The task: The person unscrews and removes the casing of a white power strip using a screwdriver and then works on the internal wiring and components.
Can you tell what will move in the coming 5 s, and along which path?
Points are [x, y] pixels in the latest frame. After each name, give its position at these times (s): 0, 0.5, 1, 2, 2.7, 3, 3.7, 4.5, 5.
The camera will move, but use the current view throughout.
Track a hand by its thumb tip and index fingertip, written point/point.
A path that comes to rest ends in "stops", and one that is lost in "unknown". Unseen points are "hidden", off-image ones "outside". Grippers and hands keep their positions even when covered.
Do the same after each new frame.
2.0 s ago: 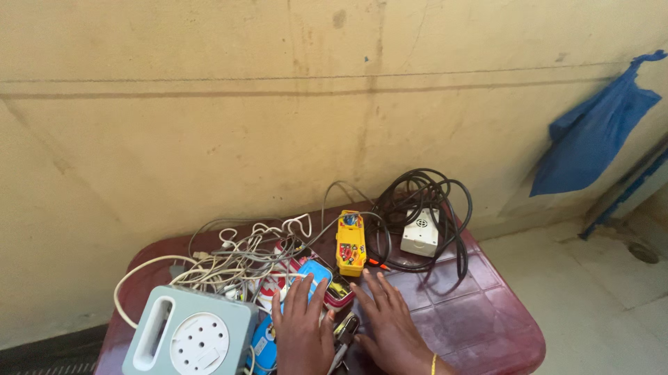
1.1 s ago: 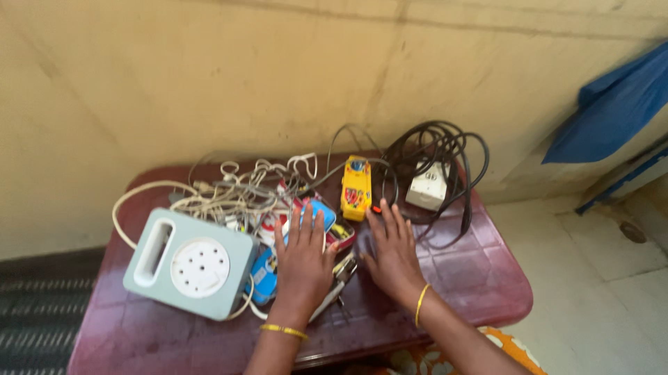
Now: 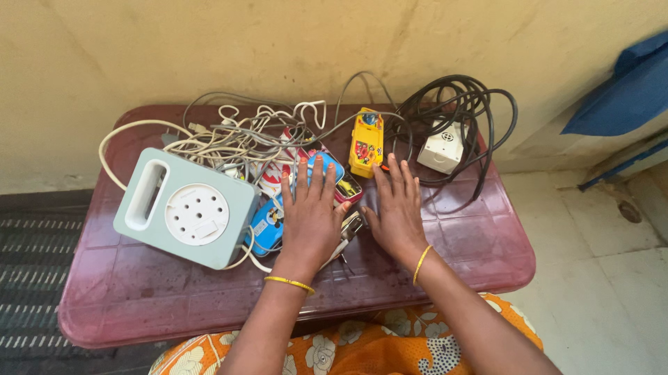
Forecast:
white switch and socket box: [441, 147] [441, 147] [441, 147] [441, 147] [441, 147] [441, 147] [441, 147] [443, 153] [433, 158]
black-handled screwdriver: hidden hidden hidden hidden [392, 186] [386, 190] [489, 174] [481, 158] [408, 160]
coiled black cable: [454, 127] [454, 127] [454, 127] [454, 127] [454, 127] [454, 127] [454, 127] [448, 130] [423, 143]
yellow cartoon-printed case: [366, 142] [366, 142] [360, 135] [355, 132] [355, 132] [355, 132] [355, 132] [355, 132] [348, 136]
left hand: [349, 205]/[330, 166] [347, 203]/[331, 162] [331, 199]/[314, 155] [329, 216]/[322, 177] [280, 191]/[267, 149] [292, 189]/[281, 148] [317, 198]/[314, 158] [322, 205]/[320, 164] [311, 188]/[285, 141]
right hand: [364, 211]/[378, 165] [370, 201]/[377, 164] [379, 190]/[368, 167] [369, 187]/[359, 172] [394, 175]/[394, 173] [389, 178]/[384, 179] [488, 146]/[487, 148] [458, 142]/[468, 131] [408, 164]/[411, 137]

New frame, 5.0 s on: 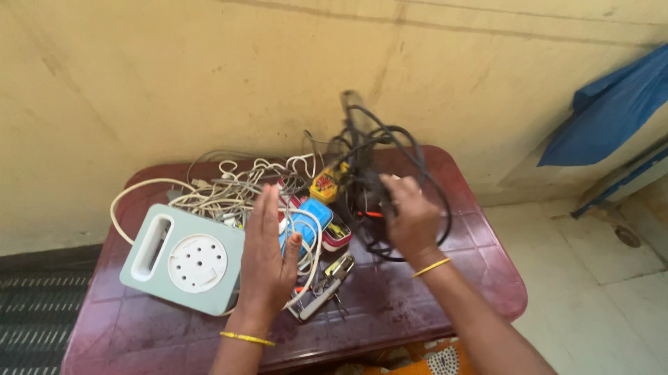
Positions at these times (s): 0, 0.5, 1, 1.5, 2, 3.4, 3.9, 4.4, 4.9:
white switch and socket box: [412, 194] [395, 201] [395, 201] [394, 203] [439, 156] [304, 237] [336, 241] [304, 194] [297, 192]
black-handled screwdriver: [385, 198] [409, 213] [438, 231] [424, 230] [452, 201] [387, 253] [394, 239] [420, 262] [428, 221]
coiled black cable: [391, 182] [332, 205] [318, 214] [320, 214] [369, 229] [371, 237] stops
yellow cartoon-printed case: [330, 181] [353, 180] stops
left hand: [297, 229]/[273, 190] [304, 230]/[307, 208] [295, 224]/[294, 205] [300, 225]/[297, 207] [379, 284]/[366, 267] [274, 236]/[267, 203] [313, 254]/[284, 214] [287, 209]/[287, 190] [278, 204]/[279, 187]
right hand: [387, 201]/[385, 178] [341, 263]/[321, 231] [411, 234]/[403, 227] [405, 194]/[404, 213] [457, 163]/[451, 166] [359, 255]/[362, 224] [371, 221]/[360, 214] [402, 212]/[394, 204] [447, 208]/[431, 204]

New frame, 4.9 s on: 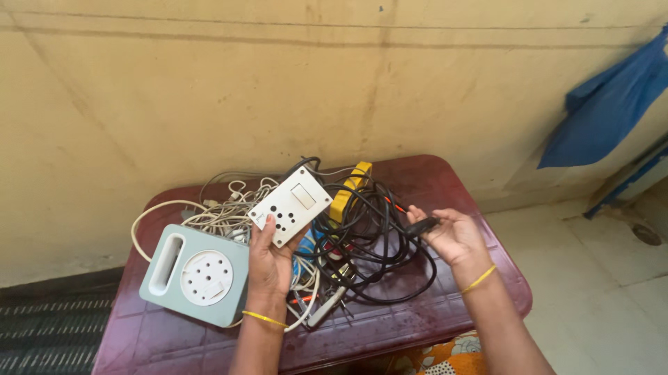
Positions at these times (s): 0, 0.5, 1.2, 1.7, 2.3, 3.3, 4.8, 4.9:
white switch and socket box: [290, 206] [298, 216] [306, 222] [305, 223] [304, 216] [301, 217] [298, 220] [297, 220]
black-handled screwdriver: [422, 226] [419, 206] [380, 224] [381, 229] [372, 224] [377, 219] stops
left hand: [271, 218]/[273, 202] [276, 227]/[272, 209] [285, 229]/[281, 211] [283, 229]/[281, 213] [293, 231]/[281, 211] [293, 231]/[279, 211] [280, 228]/[273, 211] [279, 229]/[271, 211]
right hand: [438, 212]/[423, 210] [410, 224]/[436, 186] [381, 231]/[383, 222] [386, 232]/[385, 225] [372, 236]/[375, 221] [378, 228]/[381, 211] [388, 230]/[388, 213] [384, 230]/[382, 216]

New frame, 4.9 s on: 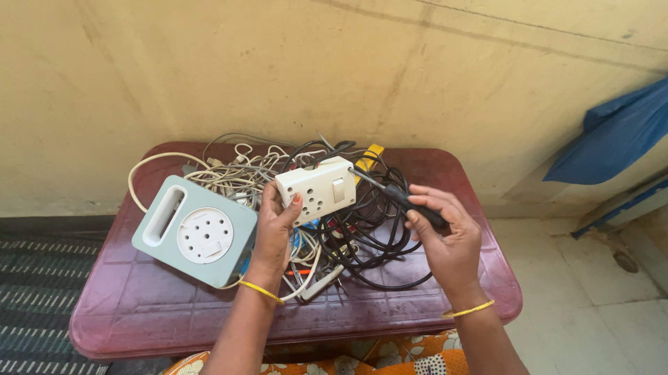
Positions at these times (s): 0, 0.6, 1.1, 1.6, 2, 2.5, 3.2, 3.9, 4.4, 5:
white switch and socket box: [316, 191] [314, 190] [318, 191] [319, 188] [317, 187] [318, 185] [316, 182] [314, 182] [309, 179] [308, 180]
black-handled screwdriver: [402, 200] [396, 203] [395, 209] [389, 206] [395, 194] [371, 234] [347, 252] [342, 255] [337, 257] [345, 239]
left hand: [299, 196]/[291, 177] [298, 196]/[291, 177] [303, 199]/[294, 176] [314, 208]/[297, 179] [289, 191]/[292, 173] [290, 191]/[291, 177] [288, 188]/[290, 181] [289, 189]/[290, 180] [296, 192]/[284, 179] [291, 190]/[284, 176]
right hand: [411, 213]/[412, 199] [403, 218]/[407, 202] [401, 226]/[398, 206] [402, 212]/[395, 204] [405, 219]/[403, 194] [376, 248]/[377, 225] [351, 263]/[347, 240] [348, 267]/[345, 243] [340, 270]/[340, 246] [361, 246]/[353, 235]

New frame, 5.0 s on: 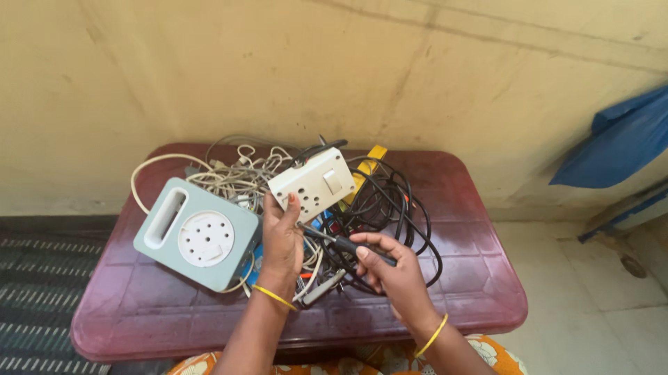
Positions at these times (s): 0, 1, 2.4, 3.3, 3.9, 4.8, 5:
white switch and socket box: [311, 185] [309, 192] [326, 198] [330, 198] stops
black-handled screwdriver: [347, 246] [338, 262] [356, 244] [359, 226] [360, 232] [363, 232] [368, 229]
left hand: [293, 195]/[286, 181] [294, 204]/[284, 190] [319, 210]/[303, 192] [331, 212]/[304, 189] stops
right hand: [362, 253]/[355, 242] [342, 275]/[341, 251] [361, 263]/[363, 238] [389, 233]/[375, 228] [376, 240]/[373, 227] [376, 246]/[374, 232] [377, 247]/[377, 233]

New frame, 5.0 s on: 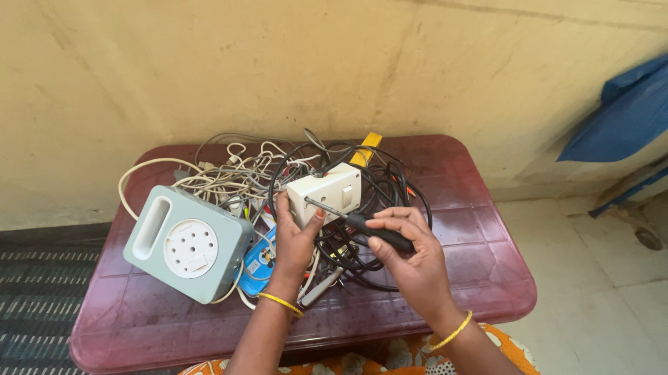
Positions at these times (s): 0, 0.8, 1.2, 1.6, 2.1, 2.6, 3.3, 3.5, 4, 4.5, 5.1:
white switch and socket box: [325, 195] [325, 195] [325, 196] [325, 196] [323, 199] [323, 199] [327, 201] [331, 197] [327, 197] [304, 196] [302, 196]
black-handled screwdriver: [361, 224] [357, 225] [356, 225] [353, 233] [350, 233] [349, 234] [345, 238] [348, 242] [350, 234] [389, 219] [382, 219]
left hand: [324, 210]/[300, 185] [324, 209]/[300, 186] [324, 208]/[299, 185] [325, 212]/[301, 187] [327, 221]/[302, 196] [330, 218]/[292, 188] [334, 219]/[302, 188] [337, 219]/[310, 193] [329, 217]/[310, 191] [289, 198]/[285, 185] [295, 203]/[280, 188]
right hand: [372, 244]/[371, 228] [372, 235]/[367, 221] [373, 239]/[370, 227] [360, 248]/[362, 229] [353, 250]/[356, 228] [368, 233]/[358, 232] [357, 257]/[356, 233] [356, 263]/[360, 238] [365, 237]/[351, 232] [393, 232]/[393, 211] [388, 231]/[388, 212]

